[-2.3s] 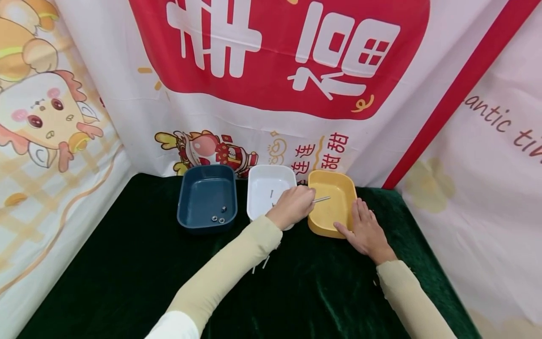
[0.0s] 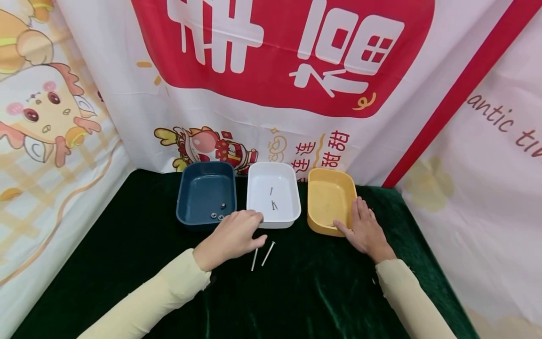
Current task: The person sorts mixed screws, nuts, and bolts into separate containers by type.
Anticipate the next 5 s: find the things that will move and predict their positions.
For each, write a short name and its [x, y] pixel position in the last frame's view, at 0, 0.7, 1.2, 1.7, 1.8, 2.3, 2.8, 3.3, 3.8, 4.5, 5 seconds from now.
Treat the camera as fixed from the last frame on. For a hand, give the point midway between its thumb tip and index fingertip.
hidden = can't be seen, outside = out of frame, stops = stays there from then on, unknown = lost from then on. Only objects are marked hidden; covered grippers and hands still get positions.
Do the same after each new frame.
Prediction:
long silver bolt: [255, 259] [255, 259] [255, 259] [257, 255] [257, 255] [256, 254] [256, 255] [254, 252] [258, 246] [278, 224] [298, 212]
left hand: [261, 231] [251, 254] [252, 262] [251, 264] [251, 264] [248, 262] [245, 264] [241, 261] [249, 251] [270, 229] [291, 215]

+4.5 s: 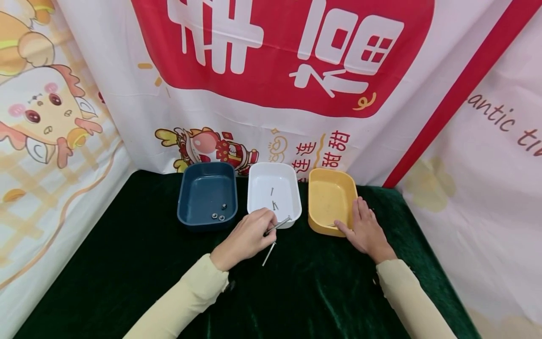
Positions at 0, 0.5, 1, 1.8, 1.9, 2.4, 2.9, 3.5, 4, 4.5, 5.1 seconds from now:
long silver bolt: [279, 224] [298, 212] [315, 202] [331, 200] [334, 200] [332, 224] stops
left hand: [270, 229] [291, 215] [304, 206] [322, 202] [325, 202] [320, 200] [305, 207] [282, 241] [263, 253] [259, 260] [261, 261]

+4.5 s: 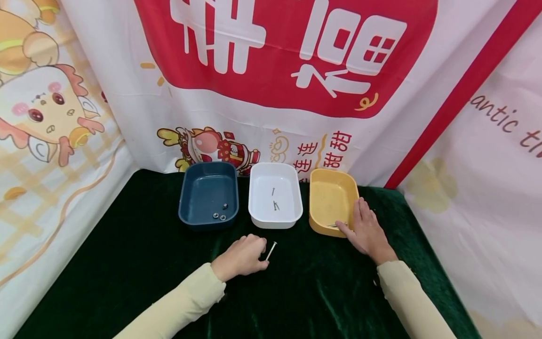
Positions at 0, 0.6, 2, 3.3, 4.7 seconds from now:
long silver bolt: [270, 252] [270, 251] [272, 245] [307, 206] [327, 217]
left hand: [259, 260] [262, 261] [265, 251] [299, 209] [328, 198]

